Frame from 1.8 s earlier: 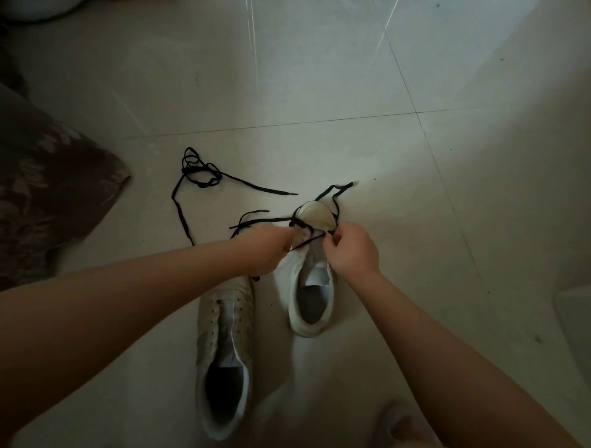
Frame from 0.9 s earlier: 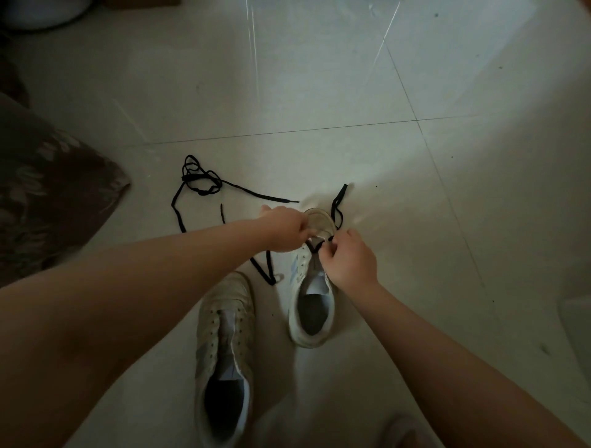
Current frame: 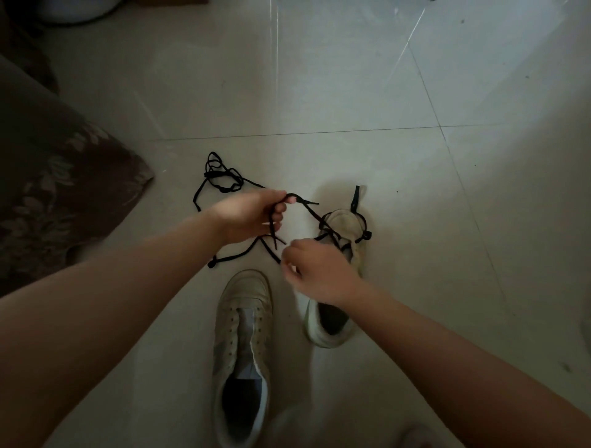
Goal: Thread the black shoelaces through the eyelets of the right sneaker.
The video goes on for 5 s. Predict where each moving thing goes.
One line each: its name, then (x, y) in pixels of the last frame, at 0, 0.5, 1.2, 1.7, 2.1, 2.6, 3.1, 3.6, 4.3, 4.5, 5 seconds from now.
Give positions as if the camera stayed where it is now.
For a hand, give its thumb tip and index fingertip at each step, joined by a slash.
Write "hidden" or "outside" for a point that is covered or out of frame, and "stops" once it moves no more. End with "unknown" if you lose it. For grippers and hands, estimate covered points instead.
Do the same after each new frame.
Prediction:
black shoelace: (314, 217) (298, 223) (329, 235) (337, 231) (349, 229) (374, 226) (386, 237) (355, 243) (358, 259) (353, 262) (358, 261)
left hand: (286, 195)/(296, 204) (267, 212)/(274, 211) (325, 228)/(341, 239) (328, 211)/(342, 214) (338, 233)/(335, 220) (351, 254)/(324, 222) (363, 236)/(356, 239) (354, 257)/(341, 223) (340, 259)/(326, 233) (330, 240)/(337, 235) (342, 237)/(347, 234)
right hand: (283, 260)/(289, 262) (274, 245)/(273, 243) (344, 221)/(333, 216) (344, 219)/(347, 230) (333, 254)/(330, 265) (385, 222)/(367, 199) (410, 214)/(412, 220) (354, 239)/(364, 261) (363, 246)/(384, 269) (343, 259)/(362, 280) (343, 262)/(371, 283)

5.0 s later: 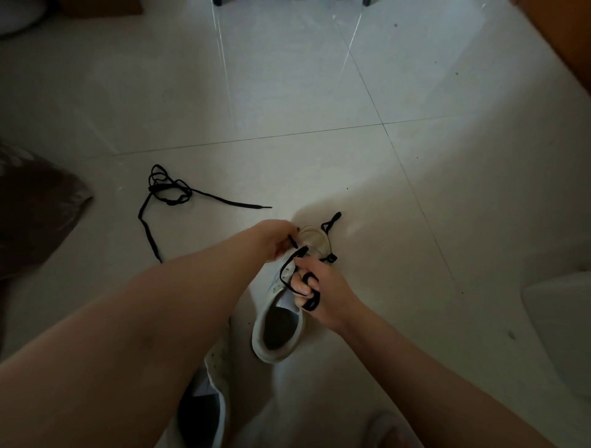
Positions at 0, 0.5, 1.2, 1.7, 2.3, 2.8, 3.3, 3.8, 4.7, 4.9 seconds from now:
white sneaker: (286, 296) (290, 302) (278, 300) (283, 300) (285, 307) (281, 309) (281, 309) (283, 309) (277, 296) (276, 296)
black shoelace: (307, 260) (303, 250) (290, 254) (305, 250) (306, 248) (318, 254) (314, 288) (280, 260) (293, 272) (291, 271)
left hand: (295, 238)/(299, 235) (286, 216)/(289, 208) (284, 263)/(261, 222) (292, 258)/(292, 254) (280, 264)/(272, 255) (302, 269)/(304, 268) (287, 280)/(289, 281) (291, 275)/(283, 254) (281, 257)/(277, 240) (292, 265)/(282, 240)
right hand: (295, 263)/(319, 280) (304, 235)/(323, 254) (314, 216)/(345, 251) (351, 189)/(375, 242) (354, 182)/(369, 236) (380, 194)/(392, 231) (316, 265)/(326, 259) (284, 248)/(274, 259) (312, 241)/(334, 262) (304, 232)/(321, 259)

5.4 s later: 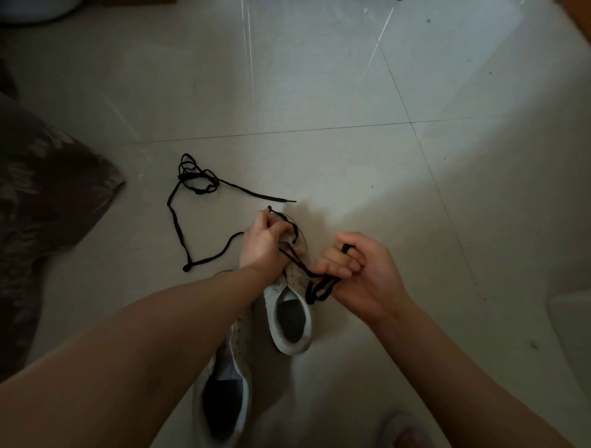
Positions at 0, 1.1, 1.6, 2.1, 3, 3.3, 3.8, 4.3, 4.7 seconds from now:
white sneaker: (289, 285) (288, 298) (287, 291) (286, 284) (285, 283) (285, 283) (285, 284) (279, 285) (281, 288)
black shoelace: (314, 274) (290, 249) (288, 269) (296, 278) (324, 306) (325, 296) stops
left hand: (301, 249)/(289, 232) (294, 258)/(265, 239) unknown
right hand: (332, 236)/(364, 262) (298, 248)/(301, 259) (283, 283)/(291, 302) (295, 294)/(311, 311) (292, 244)/(304, 251) (302, 245)/(306, 245) (304, 245)/(302, 240) (296, 239)/(293, 246) (313, 241)/(313, 251)

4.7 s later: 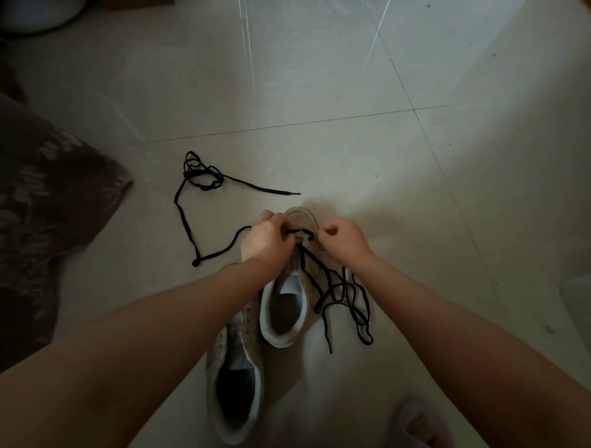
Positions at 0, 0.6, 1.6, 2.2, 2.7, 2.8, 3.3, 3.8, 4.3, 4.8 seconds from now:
white sneaker: (289, 278) (286, 277) (297, 277) (290, 269) (290, 269) (291, 270) (303, 272) (303, 273) (297, 274) (297, 274)
black shoelace: (332, 286) (330, 284) (303, 245) (303, 246) (306, 247) (305, 247) (342, 279) (342, 279) (331, 260) (322, 237)
left hand: (291, 228)/(288, 225) (285, 227)/(282, 224) (283, 237)/(275, 227) (274, 225)/(271, 218) (276, 225)/(274, 218) (276, 224)/(274, 218) (315, 244)/(319, 234) (306, 242)/(315, 236) (292, 200)/(289, 219) (338, 226)/(335, 221)
right hand: (320, 231)/(320, 240) (305, 232)/(303, 231) (294, 249)/(300, 256) (291, 277)/(303, 282) (295, 286)/(307, 289) (292, 285)/(304, 289) (320, 239)/(319, 245) (332, 245)/(329, 241) (306, 194)/(312, 199) (295, 161)/(294, 175)

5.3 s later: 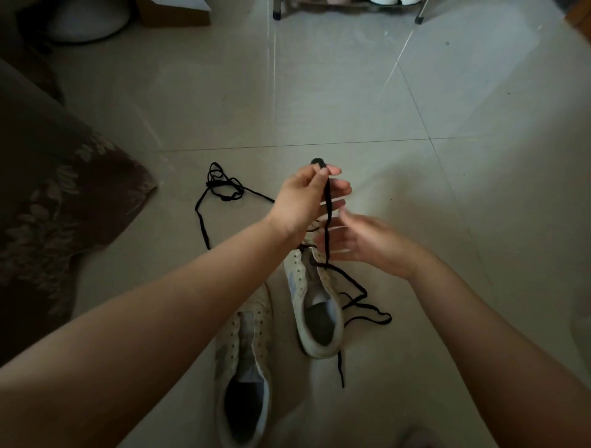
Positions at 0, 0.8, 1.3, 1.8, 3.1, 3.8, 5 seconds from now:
black shoelace: (328, 254) (341, 251) (335, 248) (335, 248) (302, 253) stops
left hand: (322, 169)/(340, 173) (309, 254)/(311, 250) (309, 255)/(311, 249) (313, 257)/(309, 261) (216, 267)/(241, 227) (258, 274)/(254, 263) (290, 258)/(288, 249)
right hand: (336, 208)/(316, 225) (331, 251)/(329, 243) (326, 252)/(322, 243) (324, 259)/(322, 251) (316, 258)/(317, 252) (313, 257)/(317, 253) (300, 262)/(309, 261)

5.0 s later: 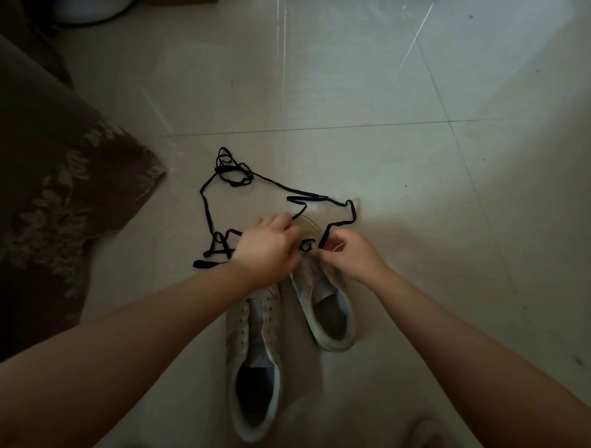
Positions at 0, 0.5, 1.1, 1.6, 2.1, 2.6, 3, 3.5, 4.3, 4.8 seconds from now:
white sneaker: (319, 285) (322, 285) (331, 287) (327, 280) (326, 281) (326, 278) (328, 281) (326, 281) (321, 283) (317, 280)
black shoelace: (309, 242) (335, 243) (325, 244) (313, 246) (291, 237) (321, 241) (287, 240) (297, 249) (303, 252) (274, 241)
left hand: (301, 246)/(299, 237) (333, 251)/(333, 248) (312, 256)/(317, 261) (291, 262)/(280, 279) (335, 248)/(332, 241) (304, 255)/(293, 258) (337, 251)/(341, 237) (262, 261)/(247, 256) (281, 264)/(269, 268) (330, 246)/(329, 250)
right hand: (311, 250)/(321, 249) (340, 260)/(339, 261) (340, 258)/(345, 255) (343, 251)/(353, 252) (340, 249)/(350, 251) (342, 250)/(351, 252) (343, 247)/(354, 252) (343, 251)/(350, 256) (336, 253)/(343, 255) (338, 251)/(345, 255)

